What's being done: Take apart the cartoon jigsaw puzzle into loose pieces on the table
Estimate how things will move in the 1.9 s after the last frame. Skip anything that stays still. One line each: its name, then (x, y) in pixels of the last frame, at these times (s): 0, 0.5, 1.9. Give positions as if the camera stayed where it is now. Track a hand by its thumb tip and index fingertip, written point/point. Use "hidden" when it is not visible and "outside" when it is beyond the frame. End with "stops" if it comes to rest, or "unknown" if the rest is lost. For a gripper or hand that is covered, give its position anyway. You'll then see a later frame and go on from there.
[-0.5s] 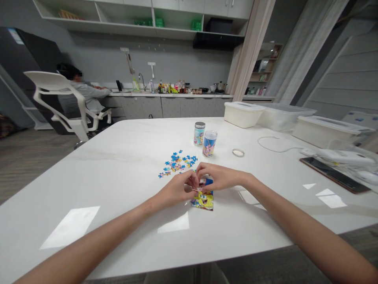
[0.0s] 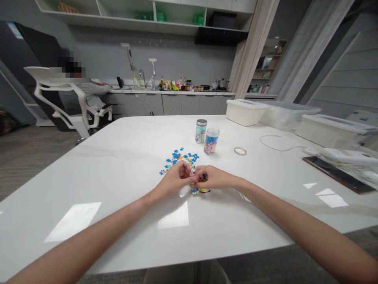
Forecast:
small puzzle piece section: (191, 175) (180, 173) hidden
left hand: (199, 180)/(190, 173) (182, 174)/(178, 166) (193, 180)/(187, 176)
right hand: (197, 188)/(197, 189) (196, 183)/(198, 186) (195, 166)/(195, 171)

